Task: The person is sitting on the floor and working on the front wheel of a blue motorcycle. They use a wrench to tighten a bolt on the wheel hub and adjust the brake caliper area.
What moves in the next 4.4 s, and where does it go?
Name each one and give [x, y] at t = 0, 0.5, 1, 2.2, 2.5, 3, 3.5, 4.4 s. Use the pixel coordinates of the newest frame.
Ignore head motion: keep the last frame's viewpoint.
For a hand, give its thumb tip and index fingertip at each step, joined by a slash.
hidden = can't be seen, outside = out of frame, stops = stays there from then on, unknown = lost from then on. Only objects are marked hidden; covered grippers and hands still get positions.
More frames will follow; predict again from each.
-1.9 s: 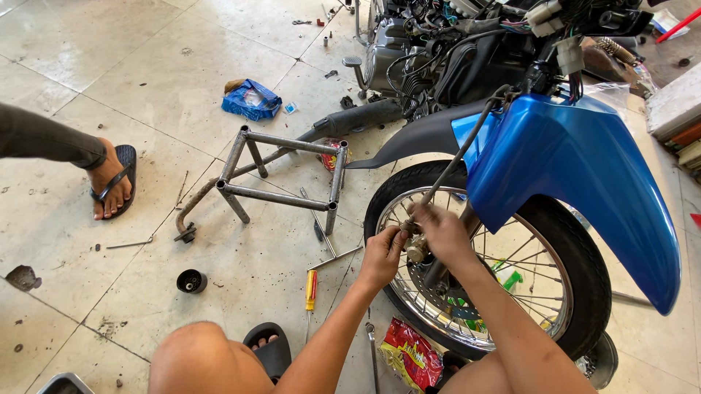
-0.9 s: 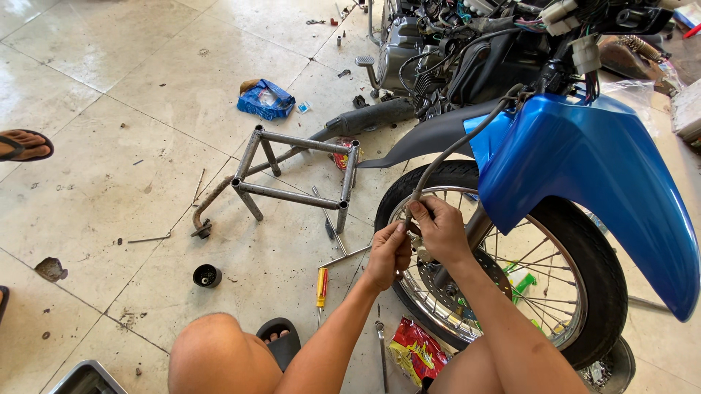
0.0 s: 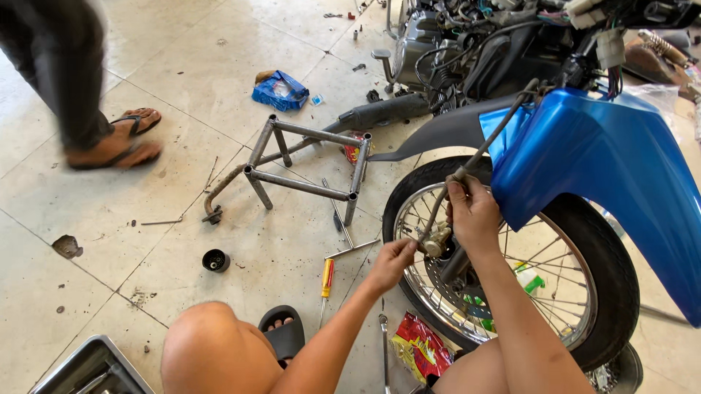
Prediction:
small metal banjo bolt: hidden hidden hidden [407, 217] [418, 223] stops
left hand: [415, 241]/[424, 253] [435, 231]/[439, 240] [410, 267]/[410, 246] [416, 219]/[413, 212] [421, 229]/[421, 221] [423, 228]/[421, 222] [424, 227]/[414, 221] [418, 223]/[421, 215]
right hand: [457, 177]/[447, 186] [451, 187]/[448, 196] [447, 200]/[459, 175] [434, 207]/[442, 201] [440, 196]/[440, 195] [443, 201]/[440, 198] [442, 215]/[438, 198] [443, 209]/[440, 194]

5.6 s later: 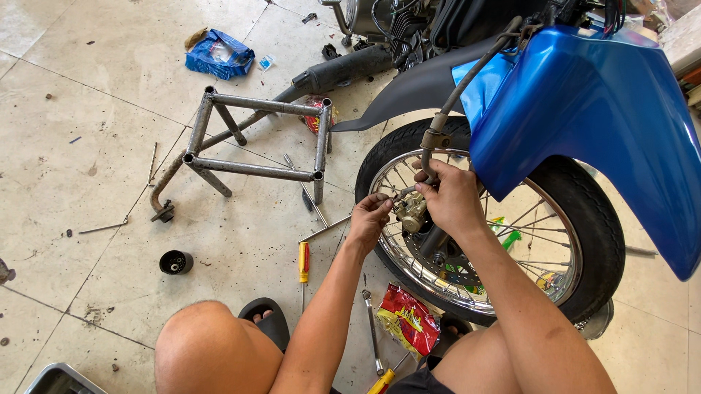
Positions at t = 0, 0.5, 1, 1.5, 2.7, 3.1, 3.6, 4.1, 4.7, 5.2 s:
left hand: [391, 200]/[387, 195] [393, 198]/[393, 192] [394, 202]/[395, 193] [394, 200]/[393, 198] [396, 209]/[395, 203] [392, 207]/[388, 203] [378, 200]/[377, 193] [384, 190]/[383, 182] [372, 184]/[380, 195] [386, 196]/[389, 206]
right hand: [417, 183]/[412, 168] [416, 182]/[411, 168] [418, 182]/[412, 171] [417, 183]/[412, 170] [415, 184]/[411, 171] [415, 184]/[411, 171] [409, 184]/[405, 170] [389, 191]/[387, 186] [406, 174]/[405, 174] [404, 168]/[402, 169]

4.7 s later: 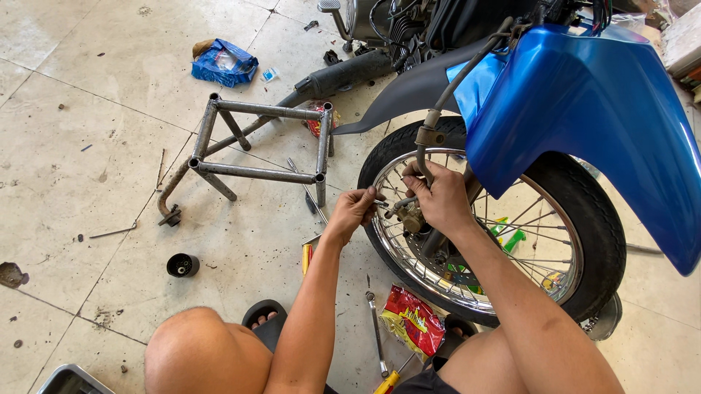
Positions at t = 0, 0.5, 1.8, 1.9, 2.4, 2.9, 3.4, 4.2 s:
grey-brown brake hose with metal bracket: [432, 119] [434, 117] [422, 126] [421, 126] [406, 123] [412, 93] [436, 99] [431, 110]
small metal banjo bolt: [380, 201] [387, 206] hidden hidden [362, 199] [369, 196] [375, 192] [378, 195]
left hand: [373, 186]/[381, 197] [386, 198]/[390, 208] [377, 197]/[376, 199] [380, 198]/[380, 199] [359, 193]/[360, 193] [366, 186]/[366, 188] [373, 183]/[375, 187] [374, 186]/[375, 191]
right hand: [405, 175]/[403, 175] [402, 169]/[401, 171] [401, 183]/[404, 172] [405, 180]/[409, 170] [398, 198]/[403, 195] [373, 212]/[375, 201] [376, 204]/[386, 178] [380, 191]/[391, 175]

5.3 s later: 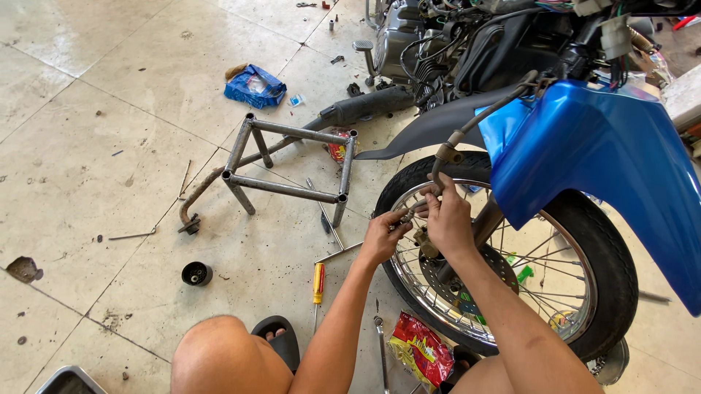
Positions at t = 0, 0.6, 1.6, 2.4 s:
grey-brown brake hose with metal bracket: [455, 139] [447, 150] [457, 160] [448, 164]
right hand: [425, 194]/[426, 177] [436, 198]/[446, 185] [434, 214]/[437, 219] [439, 216]/[436, 220]

